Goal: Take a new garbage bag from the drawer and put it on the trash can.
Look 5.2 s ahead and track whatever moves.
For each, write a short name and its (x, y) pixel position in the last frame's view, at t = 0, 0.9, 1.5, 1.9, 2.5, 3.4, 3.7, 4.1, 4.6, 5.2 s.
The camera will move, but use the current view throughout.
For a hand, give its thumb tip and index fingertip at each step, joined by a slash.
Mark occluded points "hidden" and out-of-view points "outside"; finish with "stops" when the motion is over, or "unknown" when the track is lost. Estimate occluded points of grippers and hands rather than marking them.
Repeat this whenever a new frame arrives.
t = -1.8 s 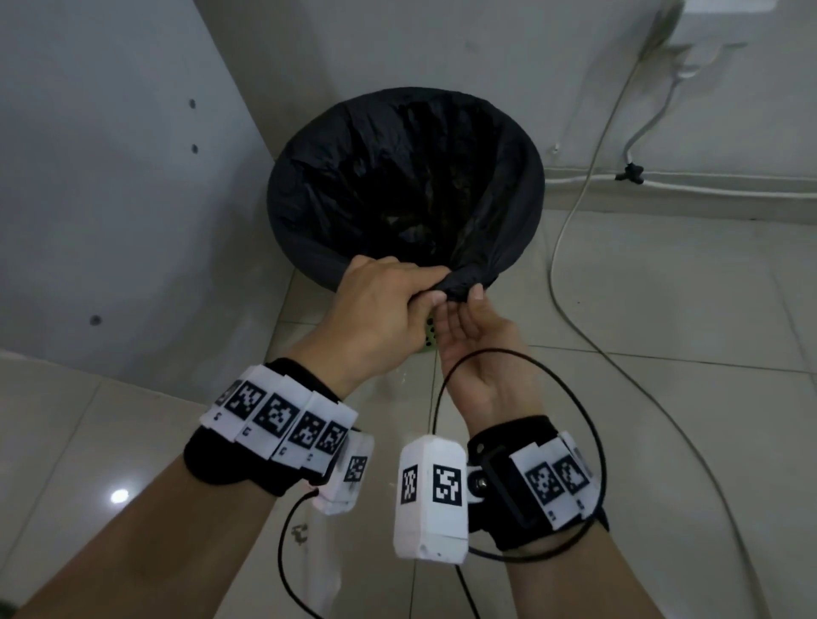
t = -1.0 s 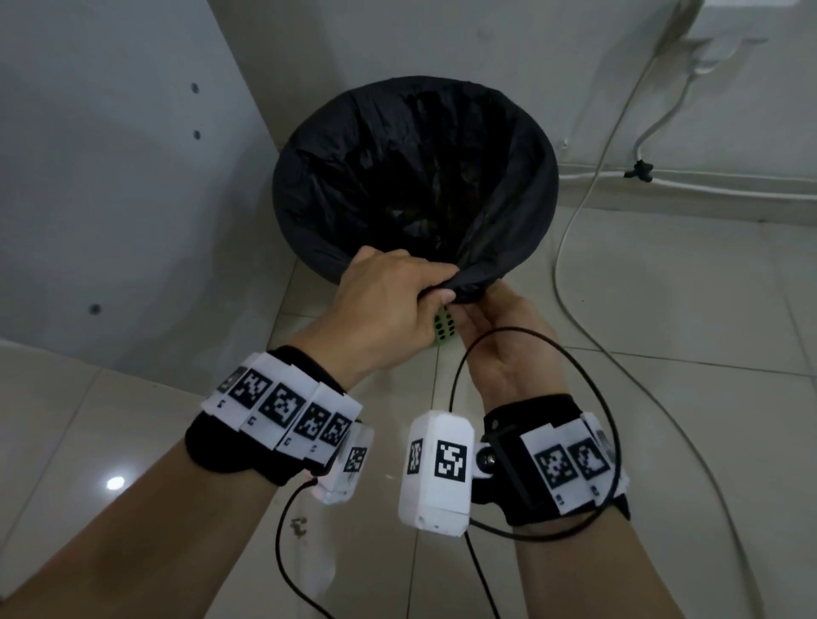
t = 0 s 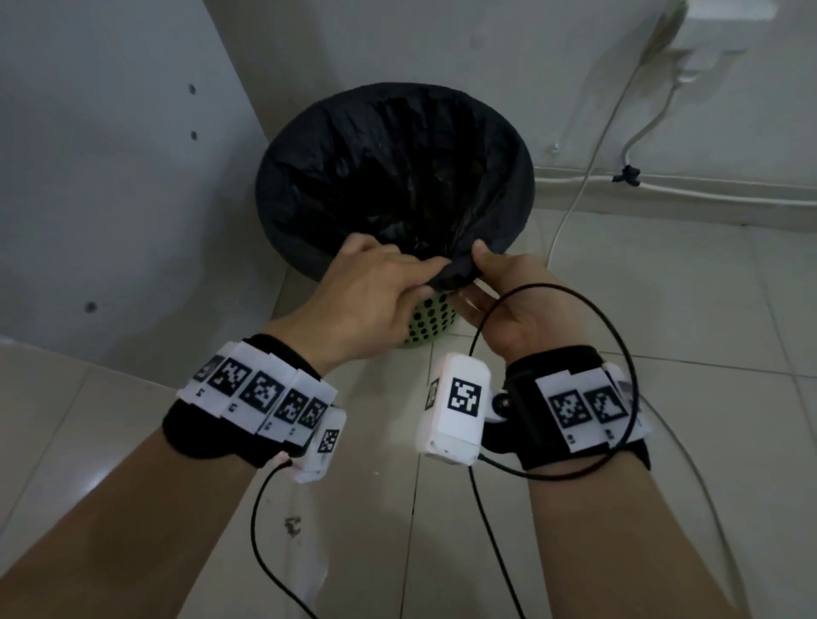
black garbage bag: (396, 181) (405, 173) (409, 176) (415, 174) (416, 172) (438, 178) (442, 177) (442, 178) (442, 188) (450, 192)
green perforated trash can: (398, 212) (403, 203) (408, 204) (413, 205) (416, 202) (435, 204) (439, 206) (440, 205) (440, 213) (447, 218)
left hand: (427, 287)/(449, 264) (349, 251)/(357, 248) (348, 237)/(363, 238) (345, 236)/(357, 237) (347, 238)/(363, 243) (327, 204)/(324, 218) (327, 198)/(332, 204) (344, 214)/(346, 196) (341, 220)/(336, 195) (352, 221)/(347, 199)
right hand: (463, 249)/(463, 250) (425, 241)/(418, 257) (439, 255)/(428, 250) (464, 250)/(459, 246) (471, 241)/(469, 247) (438, 262)/(440, 261) (490, 242)/(483, 241) (492, 251)/(489, 254) (504, 254)/(486, 260) (539, 244)/(517, 251)

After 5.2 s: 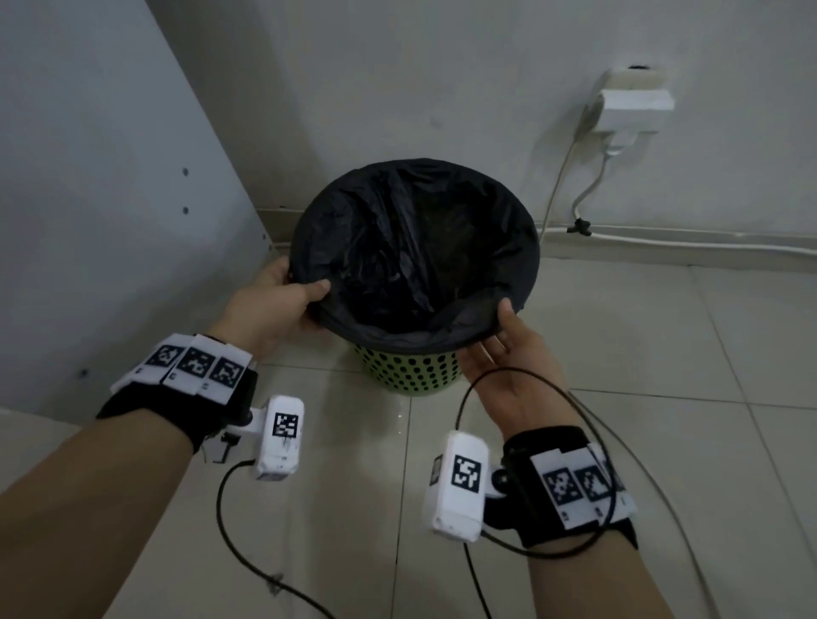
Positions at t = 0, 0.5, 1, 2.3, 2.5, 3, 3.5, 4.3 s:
left hand: (328, 282)/(324, 262) (324, 289)/(320, 268) (335, 278)/(329, 262) (323, 277)/(318, 268) (323, 271)/(322, 271) (310, 275)/(308, 283) (310, 254)/(320, 261) (313, 290)/(321, 265)
right hand: (493, 300)/(476, 304) (461, 314)/(456, 312) (459, 322)/(460, 311) (466, 319)/(455, 316) (456, 320)/(448, 318) (499, 305)/(488, 316) (484, 316)/(483, 320) (487, 318)/(476, 321)

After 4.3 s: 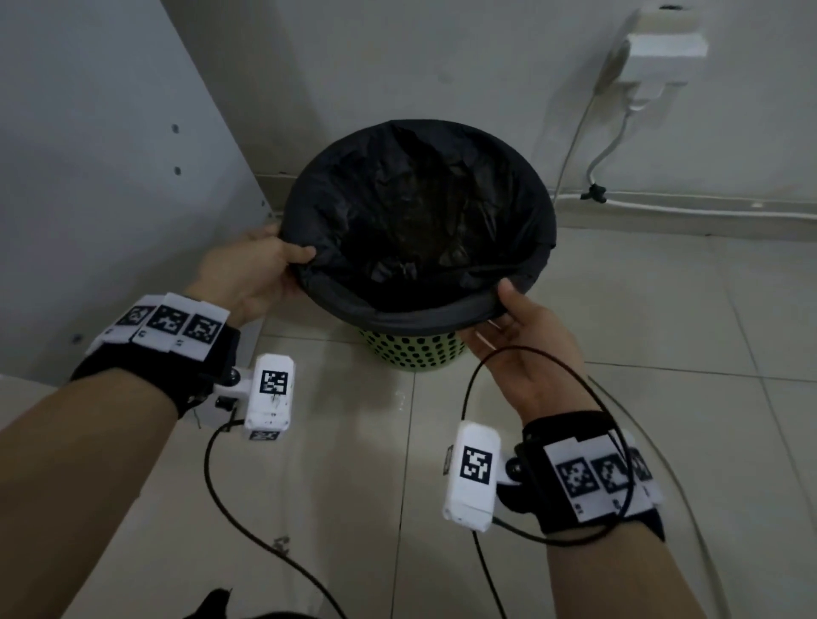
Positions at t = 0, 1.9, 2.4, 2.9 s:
black garbage bag: (419, 227) (498, 375) (497, 357) (478, 335)
green perforated trash can: (419, 248) (491, 384) (492, 364) (478, 338)
left hand: (313, 256)/(322, 230) (379, 306)/(406, 251) (365, 295)/(395, 243) (367, 270)/(390, 217)
right hand: (496, 285)/(484, 288) (437, 392)/(464, 393) (404, 355)/(422, 346) (461, 259)/(446, 269)

